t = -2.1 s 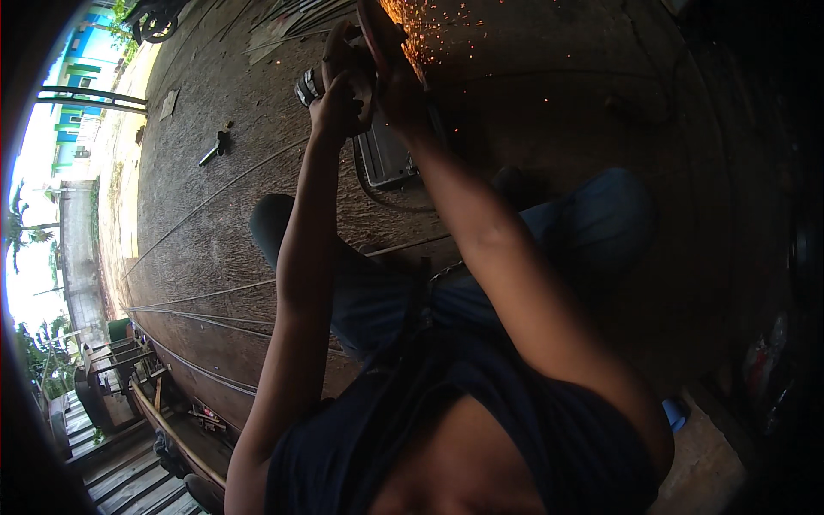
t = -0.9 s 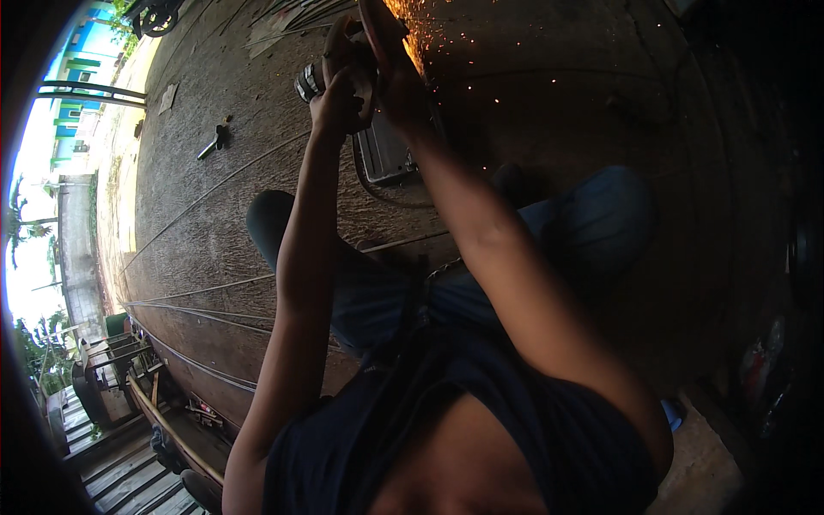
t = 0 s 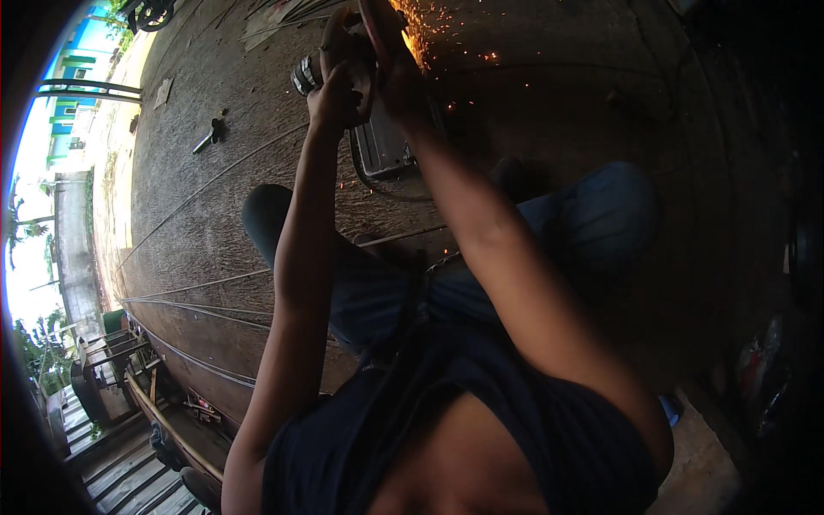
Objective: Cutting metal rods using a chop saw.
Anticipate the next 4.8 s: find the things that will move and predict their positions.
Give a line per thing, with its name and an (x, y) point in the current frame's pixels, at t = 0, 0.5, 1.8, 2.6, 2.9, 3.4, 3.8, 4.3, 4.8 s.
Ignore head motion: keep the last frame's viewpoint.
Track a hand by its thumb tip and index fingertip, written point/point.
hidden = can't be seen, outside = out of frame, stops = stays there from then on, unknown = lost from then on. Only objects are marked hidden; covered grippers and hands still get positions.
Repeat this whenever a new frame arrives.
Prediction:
left hand: (343, 64)/(347, 78) (344, 66)/(347, 81) (363, 90)/(346, 78) (345, 72)/(351, 87) (346, 73)/(352, 89) (348, 75)/(352, 89) (353, 81)/(356, 94) (341, 45)/(344, 34) (340, 36)/outside
right hand: (383, 64)/(393, 51) (380, 65)/(394, 46) (381, 68)/(396, 52) (379, 68)/(394, 50) (380, 71)/(394, 58) (382, 72)/(395, 62) (387, 80)/(396, 53) (365, 40)/(390, 29) (586, 107)/(595, 110)

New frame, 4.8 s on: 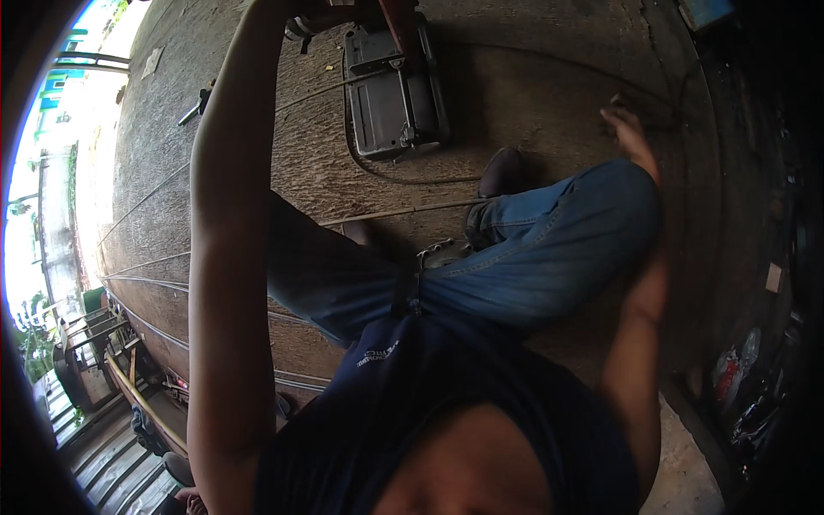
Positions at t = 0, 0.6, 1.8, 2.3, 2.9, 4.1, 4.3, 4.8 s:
chop saw with red blade guard: (393, 32) (388, 75) (386, 73) (388, 76) (387, 79) (384, 79) (385, 78) (382, 70)
left hand: (354, 7)/outside outside outside outside outside outside outside outside
right hand: (596, 108)/(603, 112) (468, 151)/(467, 161) (423, 162)/(415, 162) (439, 153)/(439, 158) (416, 158)/(421, 161) (453, 148)/(437, 150) (455, 147)/(443, 154) (447, 150)/(440, 163)

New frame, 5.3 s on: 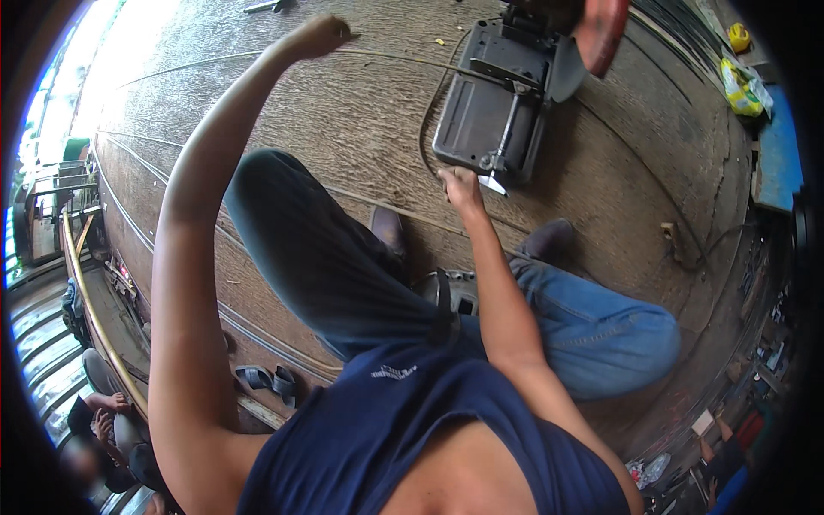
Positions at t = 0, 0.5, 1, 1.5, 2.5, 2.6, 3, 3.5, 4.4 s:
shorter metal rod: (264, 54) (334, 46) (334, 51) (282, 55) (308, 54) stops
long metal rod: (418, 218) (418, 218) (427, 228) (411, 217) (450, 231) (452, 233) (456, 234) (494, 159) (510, 107)
left hand: (352, 35)/(344, 36) (407, 68)/(413, 56) (373, 58)/(377, 57) (282, 57)/(277, 44) (330, 215)/(328, 202) (331, 213)/(329, 200) (341, 189)/(338, 179) (363, 129)/(358, 125) (401, 80)/(397, 79)
right hand: (442, 170)/(443, 180) (440, 201)/(449, 207) (445, 227)/(450, 233) (419, 229)/(426, 237) (693, 315)/(688, 309) (640, 322)/(634, 321) (593, 286)/(586, 282) (646, 218)/(641, 216) (651, 165)/(645, 162)

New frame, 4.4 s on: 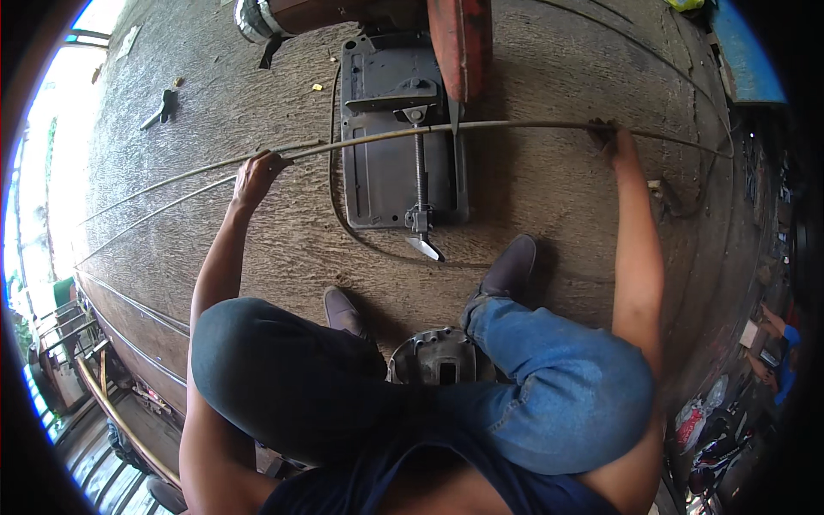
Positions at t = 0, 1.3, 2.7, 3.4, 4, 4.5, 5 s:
long metal rod: (418, 130) (409, 128) (394, 105) (392, 105) (404, 101) (398, 104) (406, 101)
left hand: (285, 163)/(283, 161) (293, 161)/(289, 159) (288, 135)/(283, 137) (292, 137)/(288, 138) (292, 137)/(290, 137) (298, 135)/(295, 136) (293, 132)/(289, 133)
right hand: (613, 120)/(604, 119) (554, 160)/(546, 170) (423, 244)/(425, 253) (418, 245)/(423, 263) (526, 96)/(536, 91) stops

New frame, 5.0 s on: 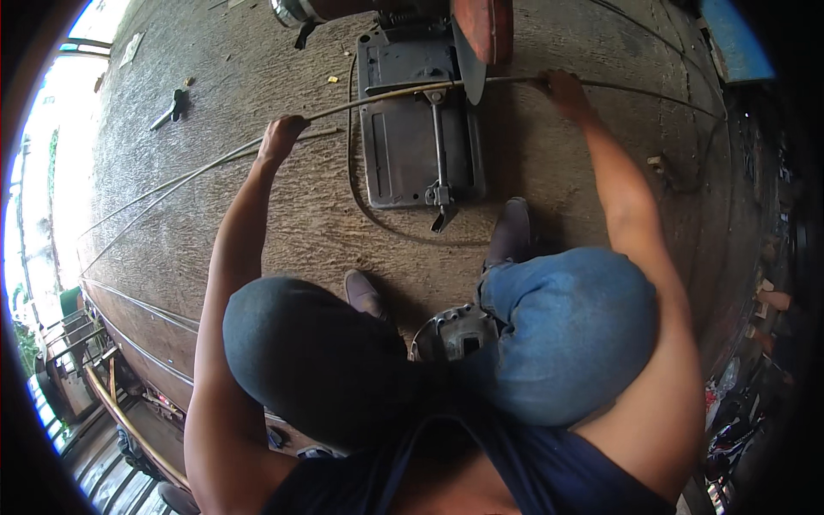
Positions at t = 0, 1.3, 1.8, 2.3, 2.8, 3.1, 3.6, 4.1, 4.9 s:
long metal rod: (418, 89) (403, 94) (405, 94) (393, 96) stops
right hand: (534, 82)/(540, 77) (497, 57)/(513, 42) (503, 72)/(516, 83) (426, 253)/(414, 247) (438, 227)/(433, 230) (440, 224)/(435, 224) (442, 223)/(439, 226) (456, 217)/(454, 217) (458, 219)/(459, 231)

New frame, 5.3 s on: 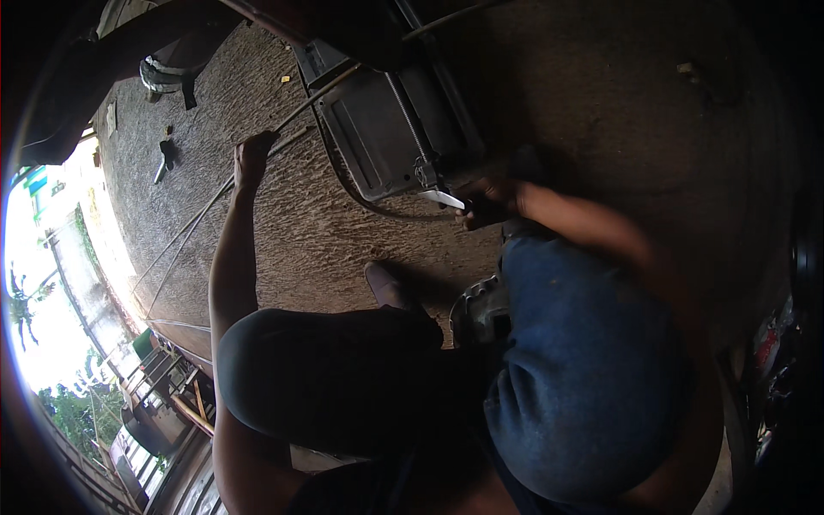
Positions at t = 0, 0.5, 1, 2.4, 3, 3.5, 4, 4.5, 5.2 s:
long metal rod: (348, 73) (348, 73) (346, 75) (346, 87) (347, 88) (348, 87) (347, 88) (343, 88) (337, 94)
right hand: (452, 188)/(449, 205) (436, 205)/(445, 204) (440, 180)/(430, 192) (501, 50)/(495, 55) (439, 16)/(445, 27) (442, 23)/(460, 31) (443, 17)/(466, 26) (441, 17)/(453, 31) (546, 133)/(544, 136)

